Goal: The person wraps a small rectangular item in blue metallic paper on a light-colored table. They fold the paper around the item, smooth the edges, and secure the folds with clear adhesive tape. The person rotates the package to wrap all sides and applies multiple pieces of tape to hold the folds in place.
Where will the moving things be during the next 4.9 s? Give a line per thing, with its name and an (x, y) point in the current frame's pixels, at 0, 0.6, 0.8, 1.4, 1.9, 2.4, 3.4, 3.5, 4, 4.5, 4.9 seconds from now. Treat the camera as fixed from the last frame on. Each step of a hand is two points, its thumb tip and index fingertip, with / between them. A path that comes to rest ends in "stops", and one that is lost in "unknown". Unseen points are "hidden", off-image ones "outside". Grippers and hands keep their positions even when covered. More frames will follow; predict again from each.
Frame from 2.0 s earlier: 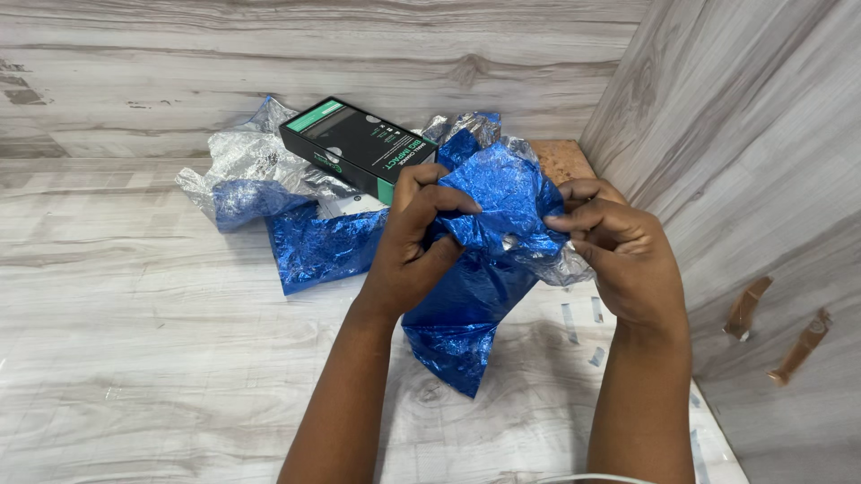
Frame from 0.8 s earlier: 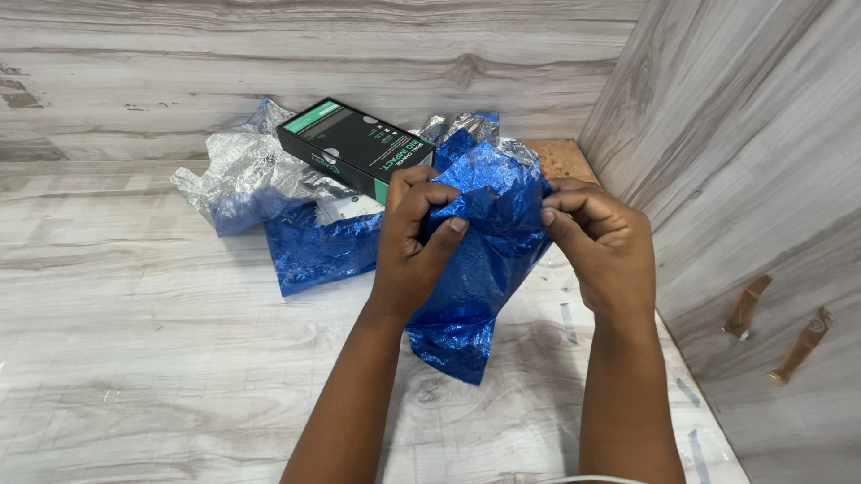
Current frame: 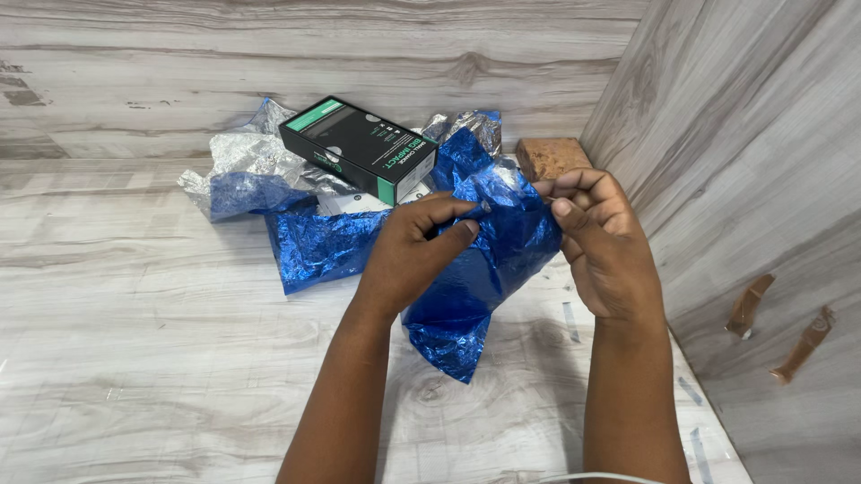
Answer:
box wrapped in blue metallic paper: (479, 269) (475, 270) (476, 268) (473, 269) (473, 270) (484, 279) stops
left hand: (476, 230)/(485, 221) (468, 219)/(479, 212) (463, 217)/(476, 208) (465, 216)/(478, 209) (462, 220)/(480, 187) (466, 222)/(468, 157) (498, 279)/(499, 233) (493, 288)/(499, 229) (481, 263)/(488, 240) (484, 264)/(487, 245) (478, 253)/(474, 236)
right hand: (556, 200)/(561, 179) (530, 218)/(537, 210) (518, 218)/(522, 214) (511, 224)/(508, 218) (508, 224)/(524, 185) (513, 225)/(506, 210) (527, 236)/(518, 233) (538, 249)/(517, 238) (546, 219)/(542, 211) (555, 239)/(557, 262) (567, 236)/(555, 232)

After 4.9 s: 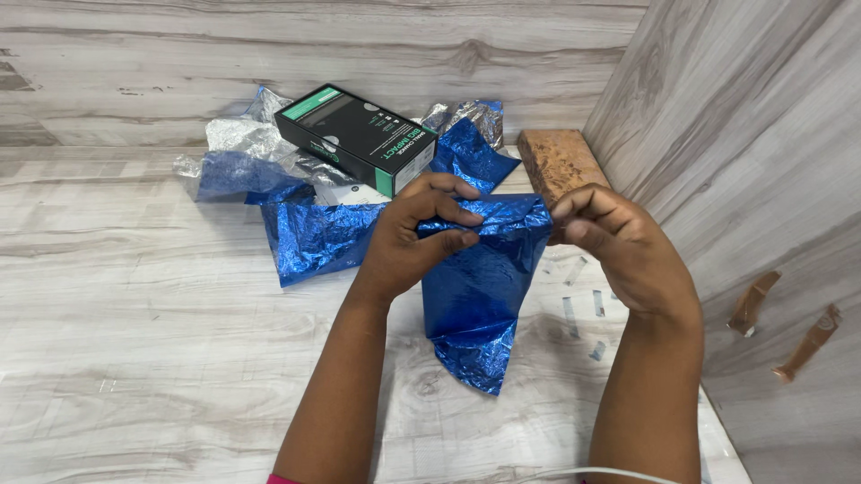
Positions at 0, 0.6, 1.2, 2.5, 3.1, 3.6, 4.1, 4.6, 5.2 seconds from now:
left hand: (477, 243)/(473, 225) (472, 230)/(469, 214) (491, 250)/(486, 238) (495, 252)/(491, 235) stops
right hand: (569, 225)/(557, 220) (537, 221)/(551, 231) (555, 221)/(561, 238) (554, 233)/(525, 204) (551, 212)/(532, 192) (550, 224)/(532, 200) (556, 213)/(544, 206) (554, 201)/(552, 203) (553, 218)/(541, 189)

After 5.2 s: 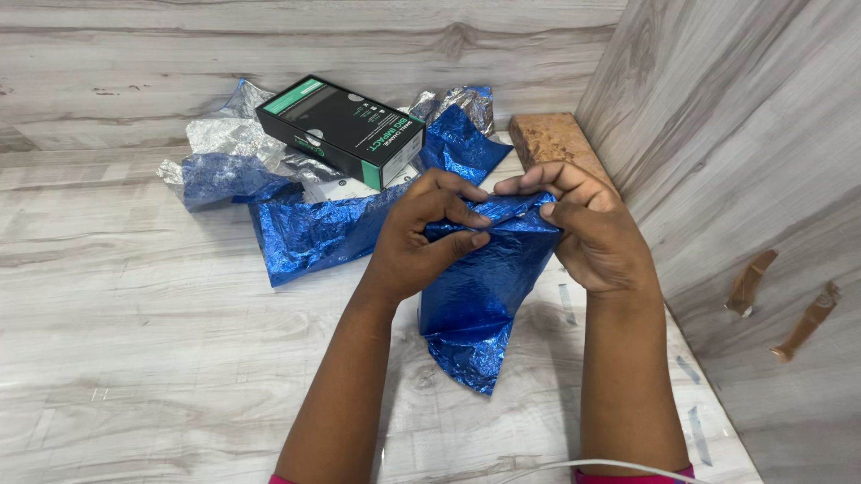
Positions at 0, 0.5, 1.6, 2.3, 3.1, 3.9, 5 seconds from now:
left hand: (487, 243)/(481, 227) (487, 247)/(481, 231) (487, 242)/(485, 227) (435, 226)/(426, 201) (500, 234)/(485, 196) stops
right hand: (542, 211)/(529, 181) (545, 211)/(548, 195) (507, 233)/(513, 227) (508, 233)/(515, 234) (535, 250)/(529, 215) (600, 286)/(601, 273) (601, 286)/(601, 283)

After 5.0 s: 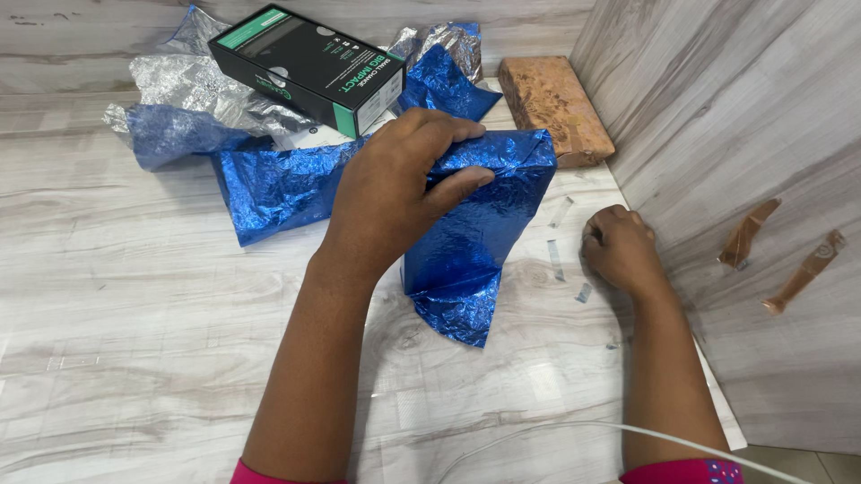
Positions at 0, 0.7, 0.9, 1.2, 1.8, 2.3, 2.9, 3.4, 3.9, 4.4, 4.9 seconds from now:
box wrapped in blue metallic paper: (476, 219) (471, 224) (468, 232) (460, 238) (465, 238) (479, 245) (479, 238) (482, 238) (477, 227) (475, 226) (472, 219)
strip of clear adhesive tape: (588, 245) (551, 241) (510, 211) (494, 192) hidden hidden hidden hidden hidden hidden hidden
left hand: (491, 179)/(476, 131) (490, 183)/(481, 136) (489, 187)/(482, 141) (485, 193)/(485, 137) (478, 200)/(490, 144) (498, 233)/(488, 162) (499, 221)/(487, 162) (505, 227)/(488, 158) (479, 233)/(484, 109) (476, 225)/(472, 112) (468, 212)/(457, 121)
right hand: (590, 240)/(591, 237) (570, 246)/(589, 227) (520, 213)/(530, 196) (499, 203)/(504, 182) (493, 194)/(500, 137) (502, 213)/(500, 169) (484, 175)/(507, 170) (505, 146)/(502, 165) (494, 222)/(487, 159) (491, 209)/(486, 154) (502, 229)/(521, 90)

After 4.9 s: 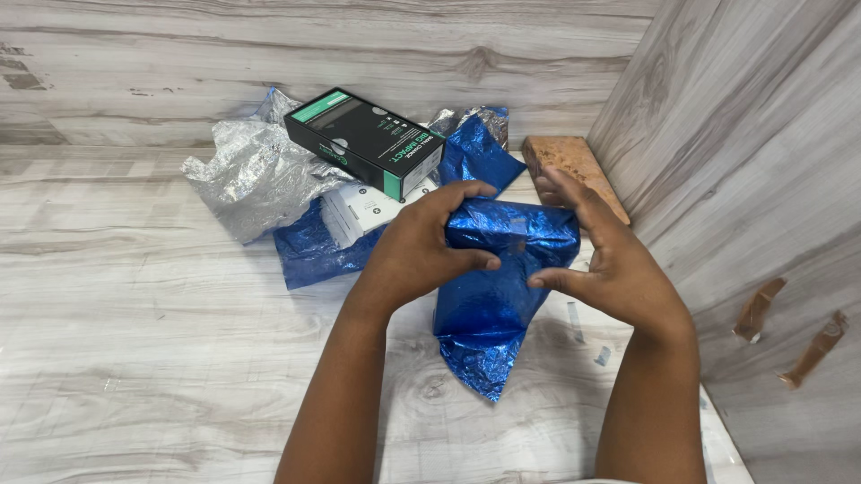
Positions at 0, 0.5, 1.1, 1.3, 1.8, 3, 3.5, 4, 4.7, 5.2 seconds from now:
box wrapped in blue metallic paper: (500, 276) (472, 177) (584, 134) (608, 148) (505, 239) (517, 228) (531, 224) (540, 224) (525, 241) (536, 258)
left hand: (497, 270)/(490, 193) (389, 160)/(358, 136) (476, 193)/(464, 185) (483, 202)/(450, 145) (504, 235)/(490, 171) (507, 242)/(504, 189) (519, 260)/(514, 188) (515, 260)/(509, 201) (502, 271)/(496, 215) (506, 270)/(512, 227)
right hand: (527, 286)/(546, 171) (552, 234)/(610, 151) (582, 183)/(598, 156) (628, 185)/(638, 145) (545, 227)/(563, 157) (521, 287)/(529, 217) (504, 265)/(539, 260) (515, 261)/(541, 252) (597, 273)/(591, 262) (583, 250)/(594, 209)

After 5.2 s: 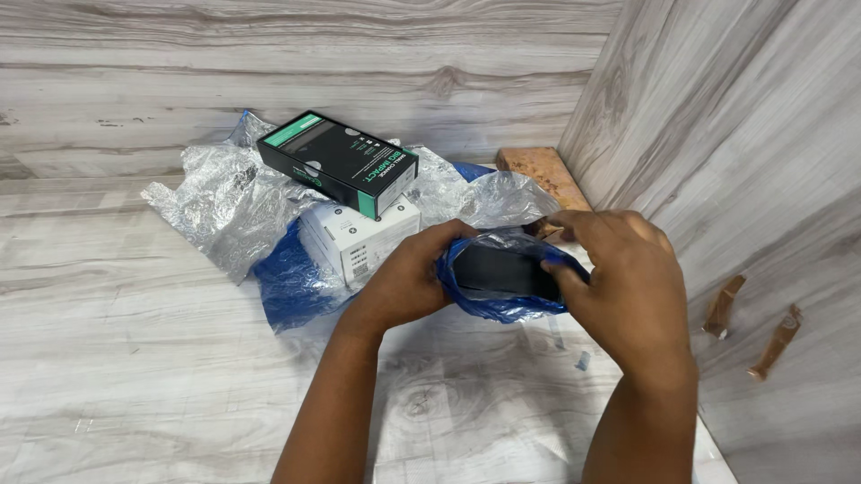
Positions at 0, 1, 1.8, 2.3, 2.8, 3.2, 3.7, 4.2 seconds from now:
box wrapped in blue metallic paper: (506, 274) (505, 245) (461, 249) (463, 253) (460, 258) stops
left hand: (479, 288)/(481, 246) (480, 283)/(467, 216) (439, 209)/(411, 194) (440, 220)/(423, 205) (435, 219)/(435, 210) (438, 216)/(450, 215) (435, 229)/(458, 222) (436, 226)/(407, 202)
right hand: (549, 265)/(556, 225) (538, 275)/(543, 270) (515, 217)/(530, 201) (520, 223)/(536, 206) (517, 232)/(516, 210) (520, 237)/(514, 218) (528, 226)/(520, 226) (525, 224)/(518, 226)

